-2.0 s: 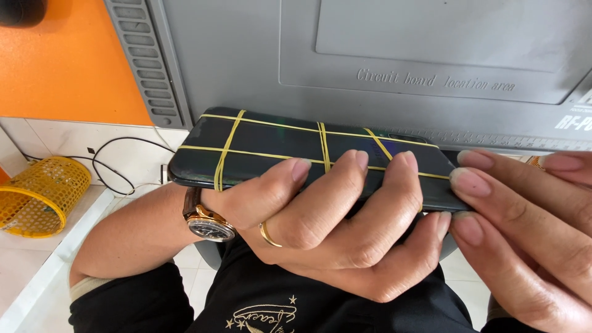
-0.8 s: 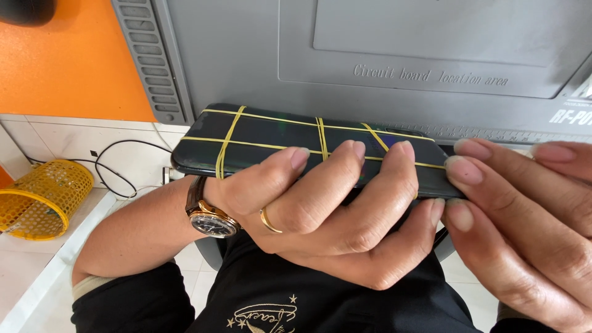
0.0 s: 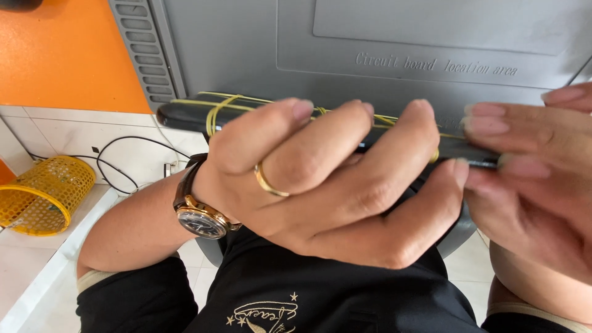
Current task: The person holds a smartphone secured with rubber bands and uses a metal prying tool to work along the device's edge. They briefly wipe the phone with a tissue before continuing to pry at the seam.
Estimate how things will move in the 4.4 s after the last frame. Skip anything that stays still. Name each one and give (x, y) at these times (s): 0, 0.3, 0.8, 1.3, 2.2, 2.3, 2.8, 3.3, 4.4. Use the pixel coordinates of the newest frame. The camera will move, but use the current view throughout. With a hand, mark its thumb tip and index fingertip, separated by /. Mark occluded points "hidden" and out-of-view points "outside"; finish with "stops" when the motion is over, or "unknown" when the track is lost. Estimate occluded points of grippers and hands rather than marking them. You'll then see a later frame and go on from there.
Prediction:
black smartphone wrapped in yellow rubber bands: (328, 131) (332, 113) (325, 78) (331, 99) (333, 137) (332, 138) (359, 177) (342, 173) (322, 150)
left hand: (416, 192)/(445, 166) (422, 158)/(446, 145) (423, 140)/(464, 128) (362, 148)/(458, 142) (467, 221)/(483, 198) (475, 225)/(480, 180) (426, 188)/(465, 203) (416, 173)/(432, 202) (381, 154)/(383, 159)
right hand: (469, 170)/(476, 169) (479, 147)/(501, 126) unknown

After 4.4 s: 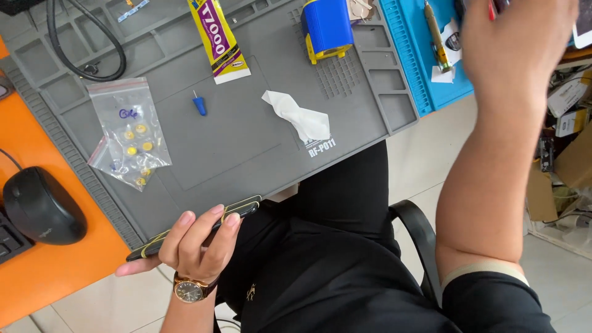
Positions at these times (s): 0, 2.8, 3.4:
blue and yellow box: (327, 28) (327, 28) (327, 55)
left hand: (236, 216)/(232, 217) (221, 227)/(234, 220) (219, 229)/(228, 224)
right hand: outside (201, 120)/(191, 115) (316, 85)/(309, 65)

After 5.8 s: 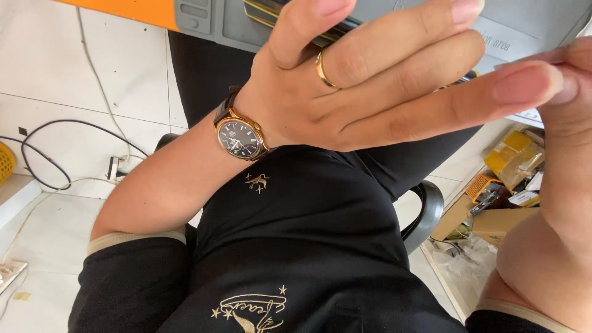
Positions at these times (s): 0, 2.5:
left hand: (499, 77)/(534, 75) (498, 53)/(516, 33)

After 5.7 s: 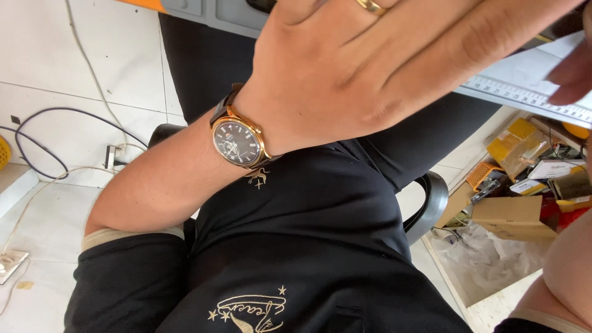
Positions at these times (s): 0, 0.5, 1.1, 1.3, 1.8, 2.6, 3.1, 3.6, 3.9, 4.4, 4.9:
black smartphone wrapped in yellow rubber bands: (398, 14) (414, 14) (399, 6) (407, 7) (406, 11) outside (431, 24) (411, 49) (423, 38) (420, 37) (429, 27)
small dark SIM tray: hidden hidden hidden hidden hidden outside outside (549, 89) (560, 65) (572, 57) (585, 49)
left hand: (525, 8)/outside (512, 4)/outside (520, 41)/outside (536, 37)/outside outside outside (559, 102)/(548, 24) outside outside outside outside
right hand: (565, 98)/(547, 81) outside/(533, 48) outside/(515, 88) outside/(516, 74) (560, 24)/(536, 38) (478, 167)/(485, 161) (468, 172)/(480, 149) (566, 133)/(561, 64) (576, 114)/(565, 51) (577, 96)/(553, 46) (581, 84)/(546, 47)

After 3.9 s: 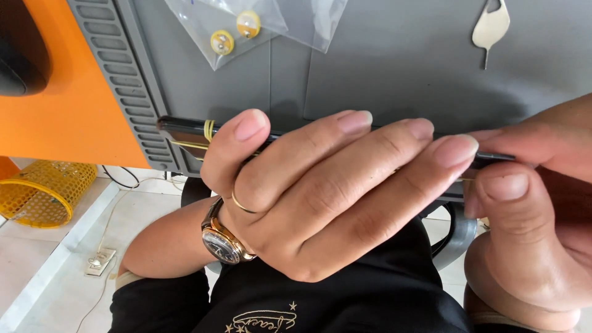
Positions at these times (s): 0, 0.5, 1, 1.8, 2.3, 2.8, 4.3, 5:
black smartphone wrapped in yellow rubber bands: (335, 155) (331, 156) (331, 155) (326, 157) (306, 200) (306, 203) (303, 201) (310, 196)
small dark SIM tray: (495, 158) (497, 158) (500, 158) (496, 170) (469, 270) (464, 270) (459, 278) (480, 249)
left hand: (459, 166)/(456, 150) (465, 169)/(460, 151) (454, 160)/(465, 153) (461, 189)/(462, 168) (505, 319)/(486, 299) (468, 297)/(459, 291) (429, 277)/(423, 269) (446, 270)/(446, 258)
right hand: (501, 216)/(506, 139) (494, 203)/(487, 139) (488, 199)/(472, 146) (487, 204)/(455, 171) (481, 268)/(451, 237) (481, 271)/(454, 240) (455, 295)/(460, 264) (474, 266)/(496, 248)

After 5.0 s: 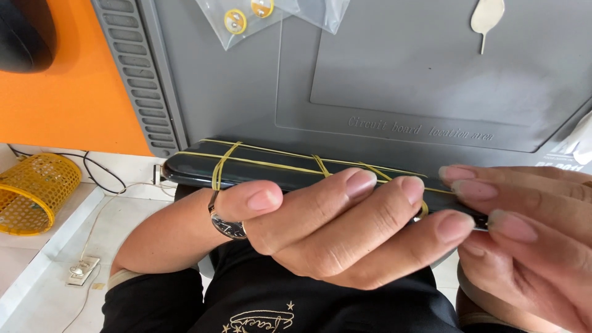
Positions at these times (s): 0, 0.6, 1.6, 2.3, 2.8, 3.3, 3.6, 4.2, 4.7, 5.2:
black smartphone wrapped in yellow rubber bands: (322, 183) (323, 183) (325, 182) (312, 203) (307, 223) (302, 218) (304, 212) (306, 222) (307, 222) (311, 211)
small dark SIM tray: (481, 228) (486, 231) (494, 227) (440, 265) (429, 275) hidden hidden hidden hidden hidden
left hand: (451, 248)/(457, 227) (461, 245)/(458, 225) (466, 254)/(468, 233) (318, 259)/(245, 240) (271, 243)/(249, 192) (241, 267)/(246, 204) (243, 257)/(249, 204) (258, 240)/(247, 199) (259, 254)/(247, 205) (239, 182)/(248, 199)
right hand: (475, 246)/(497, 224) (479, 231)/(482, 206) (481, 254)/(502, 208) (462, 258)/(448, 234) (453, 282)/(444, 295) (445, 257)/(430, 265) (443, 246)/(432, 258) (459, 264)/(456, 270) (454, 269)/(428, 264) (444, 253)/(436, 261)

